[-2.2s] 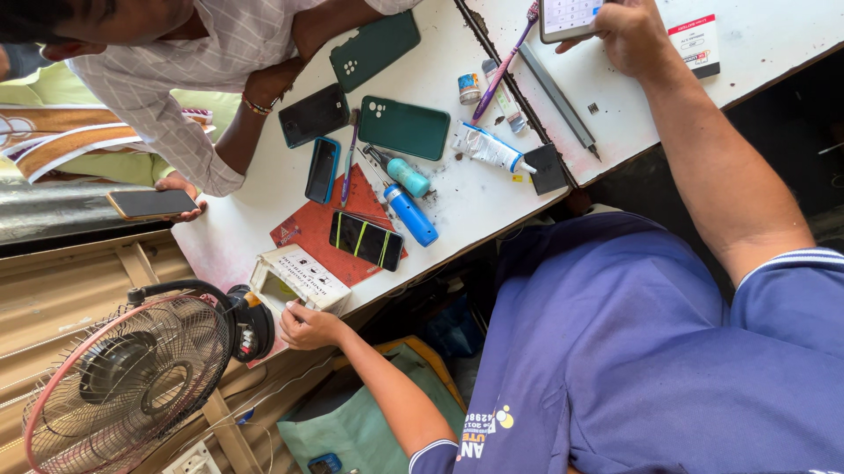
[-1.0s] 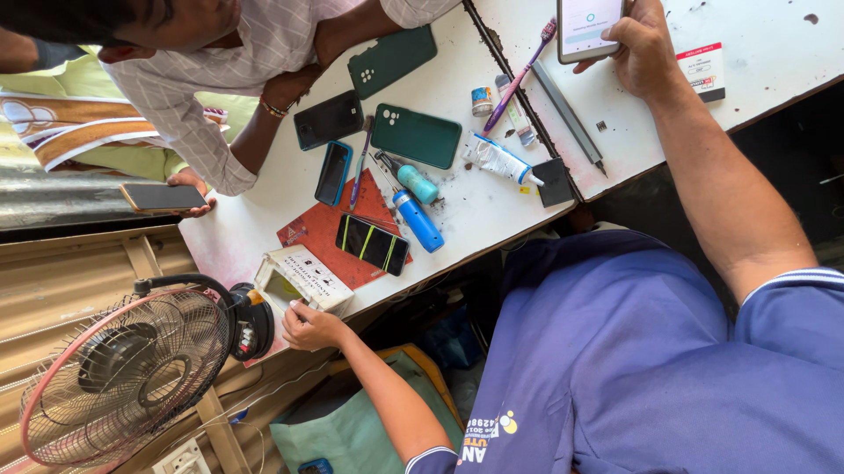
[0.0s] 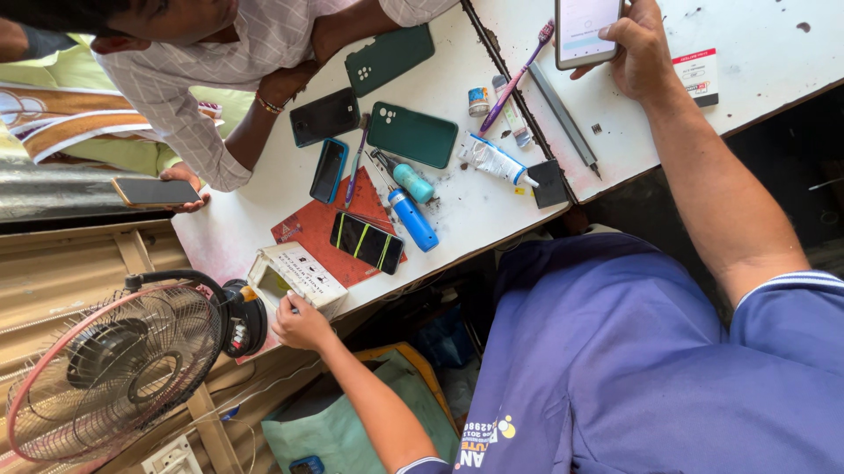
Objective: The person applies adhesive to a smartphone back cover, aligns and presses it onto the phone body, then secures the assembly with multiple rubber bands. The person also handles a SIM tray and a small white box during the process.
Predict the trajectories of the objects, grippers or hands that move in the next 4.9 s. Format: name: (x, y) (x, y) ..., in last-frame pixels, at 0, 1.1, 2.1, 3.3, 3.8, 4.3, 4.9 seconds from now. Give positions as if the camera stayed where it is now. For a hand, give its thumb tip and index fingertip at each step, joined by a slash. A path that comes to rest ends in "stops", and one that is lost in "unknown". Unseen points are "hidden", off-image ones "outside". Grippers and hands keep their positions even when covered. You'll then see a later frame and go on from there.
left hand: (287, 287)/(288, 291) (273, 247)/(253, 247) stops
right hand: (602, 26)/outside outside (594, 17)/outside (598, 40)/(566, 33) outside/(577, 8) outside/(573, 6) (591, 24)/outside

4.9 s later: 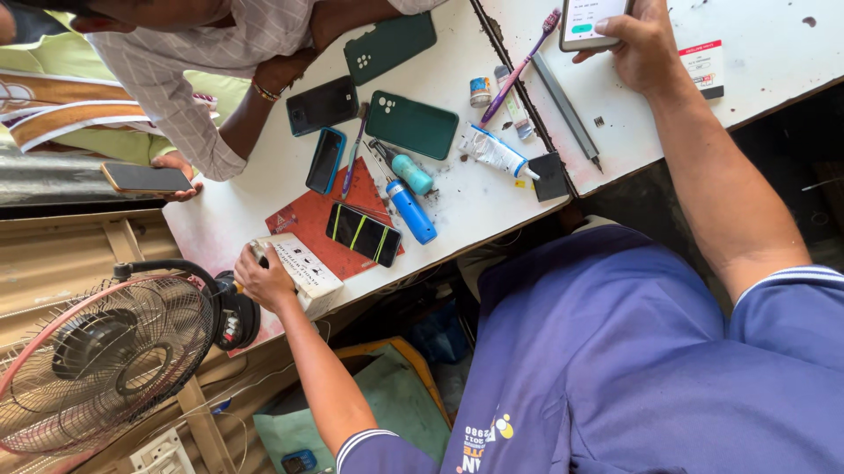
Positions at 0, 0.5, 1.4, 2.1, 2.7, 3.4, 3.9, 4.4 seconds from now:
right hand: (594, 17)/outside (573, 19)/outside outside outside unknown

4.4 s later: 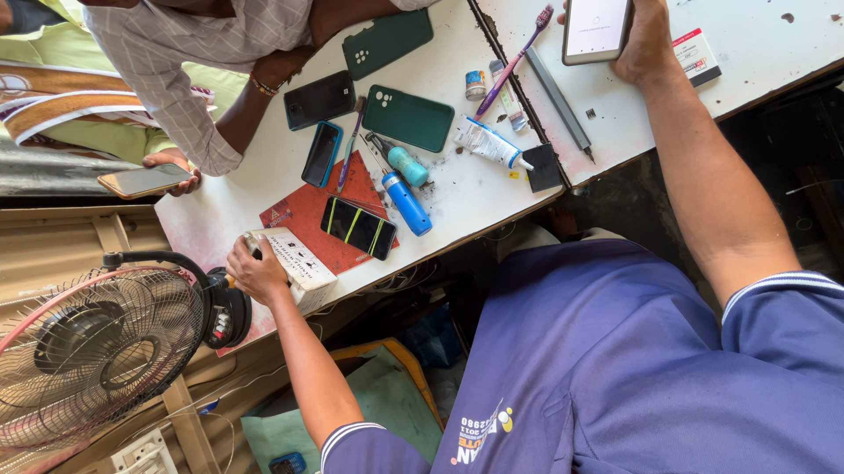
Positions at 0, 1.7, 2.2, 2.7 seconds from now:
smartphone with lit screen: (597, 24) hidden (582, 12) (575, 30)
white box with window and printed text: (290, 265) (289, 266) (286, 266) (233, 233)
left hand: (259, 225)/(238, 228) (258, 223)/(236, 227) (271, 227)/(215, 232) (265, 245)/(186, 218)

